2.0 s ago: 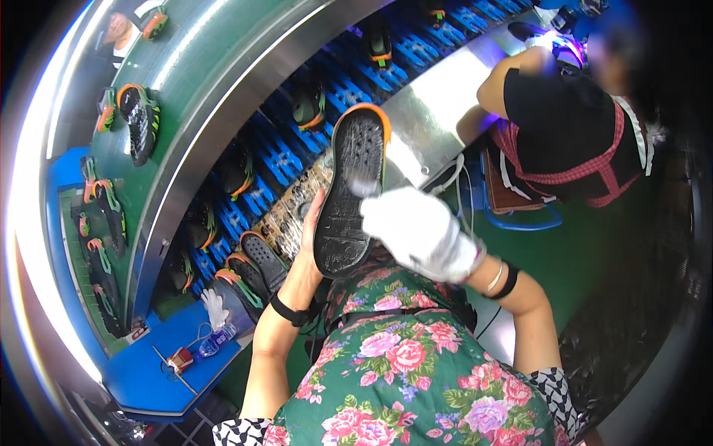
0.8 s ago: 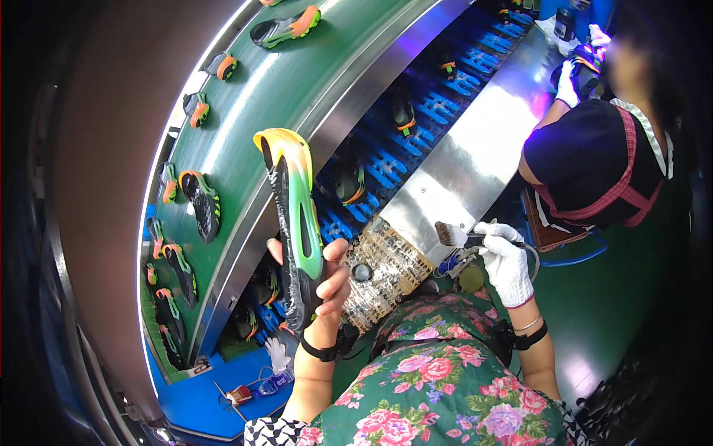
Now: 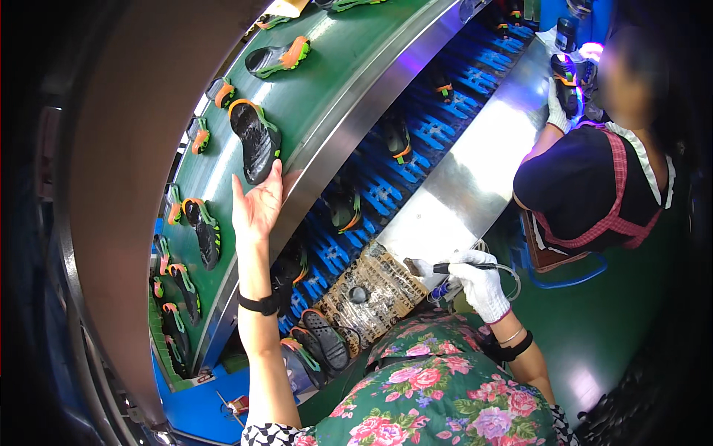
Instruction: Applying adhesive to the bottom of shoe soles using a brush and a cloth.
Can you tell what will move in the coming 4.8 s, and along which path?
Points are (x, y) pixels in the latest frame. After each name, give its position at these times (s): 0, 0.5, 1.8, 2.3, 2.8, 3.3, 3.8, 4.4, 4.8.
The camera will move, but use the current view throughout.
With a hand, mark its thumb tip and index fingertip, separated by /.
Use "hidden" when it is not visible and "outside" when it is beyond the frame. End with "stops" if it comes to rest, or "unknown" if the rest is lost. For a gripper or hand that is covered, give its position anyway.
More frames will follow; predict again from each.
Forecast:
black sole with orange and green trim: (276, 57) (276, 57) (276, 57) (287, 70) (311, 136) (333, 182) (398, 281) (372, 312) (364, 312)
glue brush with feed tube: (439, 268) (438, 267) (443, 261) (441, 262) (443, 263) (459, 267) (413, 285) (365, 326) (342, 356)
left hand: (228, 173)/(276, 160) (228, 121)/(244, 121) (269, 87)/(262, 74) (281, 86)/(279, 93) (308, 187)/(286, 164) (335, 188)/(342, 181) (348, 262)/(413, 264) (329, 300)/(369, 274) (333, 311)/(377, 299)
right hand: (453, 268)/(453, 263) (451, 268)/(448, 260) (458, 264)/(455, 257) (453, 267)/(450, 258) (453, 264)/(448, 255) (476, 270)/(472, 259) (431, 292)/(426, 284) (383, 339)/(374, 339) (363, 375)/(350, 371)

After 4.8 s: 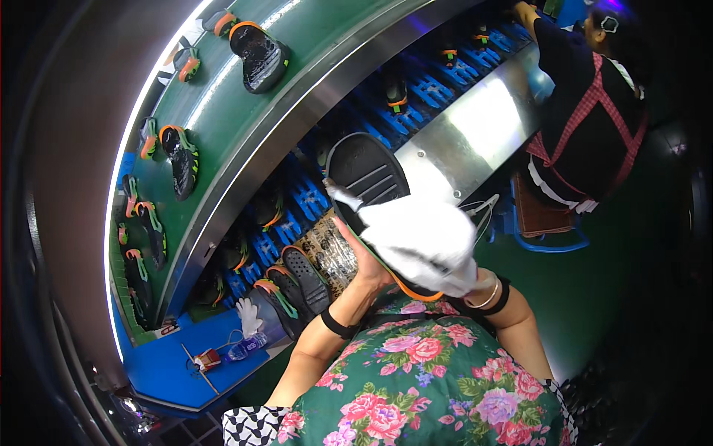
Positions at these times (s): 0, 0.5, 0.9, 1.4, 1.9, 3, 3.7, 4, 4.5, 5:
black sole with orange and green trim: (377, 201) (358, 193) (363, 178) (352, 180) (348, 172) (346, 172) (351, 157) (351, 151) (357, 141) (361, 139)
glue brush with feed tube: (363, 209) (373, 157) (376, 166) (380, 190) (379, 202) (399, 221) (410, 214) (413, 216) (420, 211) (426, 210)
left hand: (331, 223)/(387, 199) (318, 211)/(364, 184) (341, 201)/(403, 193) (317, 201)/(381, 185) (313, 191)/(385, 184) (321, 185)/(376, 177) (322, 168)/(380, 161) (327, 163)/(382, 157) (341, 155)/(392, 156) (338, 148)/(396, 156)
right hand: (390, 251)/(376, 230) (398, 201)/(387, 185) (394, 209)/(382, 192) (405, 218)/(396, 201) (400, 233)/(386, 224) (423, 242)/(417, 230) (431, 233)/(429, 222) (433, 231)/(432, 222) (440, 224)/(438, 217) (446, 230)/(443, 220)

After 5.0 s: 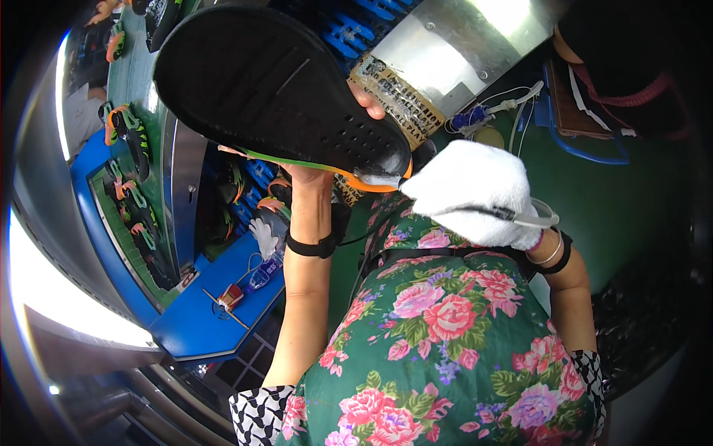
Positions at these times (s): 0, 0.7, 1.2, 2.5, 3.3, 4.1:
black sole with orange and green trim: (278, 98) (292, 98) (293, 95) (384, 83) (415, 84) (436, 105)
glue brush with feed tube: (401, 183) (403, 195) (420, 171) (407, 177) (405, 178) (421, 189)
left hand: (248, 127)/(352, 95) (268, 129)/(345, 87) (272, 112)/(348, 81) (285, 75)/(406, 67) (324, 36)/(432, 65) (417, 47)/(441, 80)
right hand: (432, 212)/(425, 205) (435, 232)/(421, 227) (448, 200)/(445, 195) (437, 210)/(417, 202) (435, 208)/(422, 207) (457, 209)/(444, 204)

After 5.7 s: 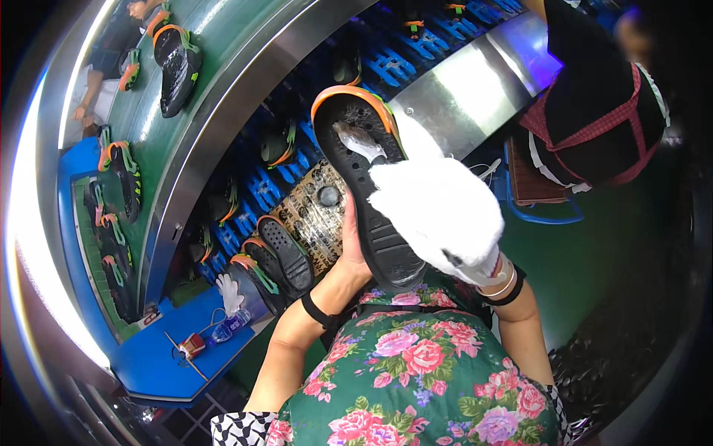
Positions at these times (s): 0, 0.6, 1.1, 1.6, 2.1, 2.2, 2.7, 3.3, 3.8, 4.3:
black sole with orange and green trim: (368, 187) (352, 174) (337, 158) (320, 151) (313, 149) (313, 151) (322, 138) (357, 142) (384, 139) (382, 153)
glue brush with feed tube: (381, 159) (371, 174) (370, 181) (369, 203) (365, 228) (365, 242) (366, 212) (367, 251) (377, 218) (415, 94)
left hand: (332, 193)/(388, 179) (318, 182)/(387, 162) (309, 169)/(373, 136) (290, 163)/(368, 124) (271, 167)/(352, 119) (275, 163)/(359, 128) (271, 156)/(359, 127) (303, 144)/(377, 135) (321, 139)/(366, 136) (347, 152)/(397, 154)
right hand: (403, 220)/(384, 199) (399, 213)/(386, 197) (393, 223)/(381, 213) (399, 232)/(392, 219) (383, 260)/(376, 253) (392, 258)/(388, 249) (390, 241)/(379, 231) (403, 273)/(386, 264) (409, 245)/(396, 236) (430, 120)/(422, 107)

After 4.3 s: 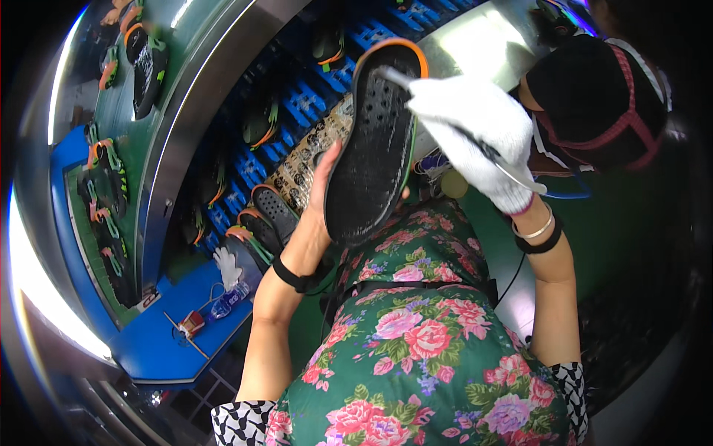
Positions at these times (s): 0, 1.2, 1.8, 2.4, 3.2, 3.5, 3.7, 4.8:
black sole with orange and green trim: (373, 145) (281, 133) outside outside stops
black sole with orange and green trim: hidden hidden outside outside outside (307, 92) (343, 145) (373, 149)
glue brush with feed tube: (414, 87) (471, 165) (453, 153) (468, 144) (484, 154) (498, 159) (497, 156) (380, 72)
left hand: (335, 138)/(391, 141) (265, 158)/(297, 115) outside outside outside (311, 87)/(334, 41) (340, 143)/(366, 124) (309, 155)/(384, 118)
right hand: (430, 118)/(421, 105) (488, 171)/(495, 155) (470, 159)/(473, 154) (486, 149)/(490, 141) (502, 161)/(504, 150) (517, 169)/(519, 157) (519, 167)/(524, 155) (399, 147)/(381, 105)

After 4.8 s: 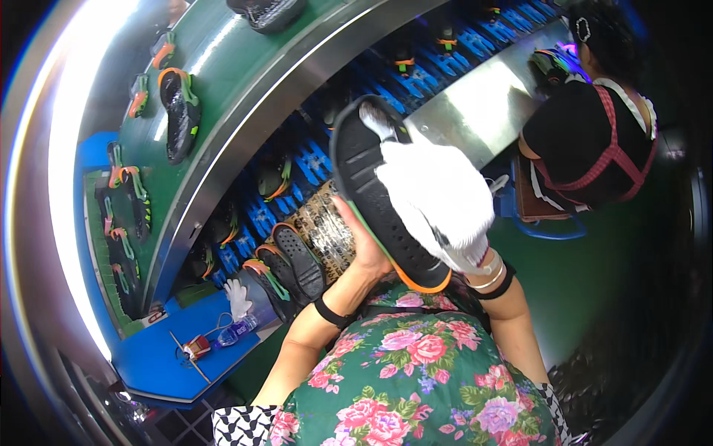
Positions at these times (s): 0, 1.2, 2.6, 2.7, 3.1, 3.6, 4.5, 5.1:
black sole with orange and green trim: (381, 195) (364, 171) (348, 160) (349, 161) (348, 153) (354, 151) (362, 142) (363, 136)
glue brush with feed tube: (391, 139) (376, 196) (392, 224) (401, 218) (405, 214) (406, 222) (420, 224) (417, 227)
left hand: (326, 199)/(388, 169) (325, 194)/(395, 185) (315, 171)/(378, 170) (314, 171)/(379, 168) (307, 163)/(377, 150) (309, 164)/(380, 147) (342, 159)/(390, 149) (313, 156)/(397, 148)
right hand: (405, 196)/(392, 166) (396, 233)/(385, 220) (413, 251)/(408, 239) (419, 244)/(417, 231) (424, 237)/(421, 230) (425, 243)/(424, 233) (438, 243)/(439, 235) (431, 256)/(428, 246)

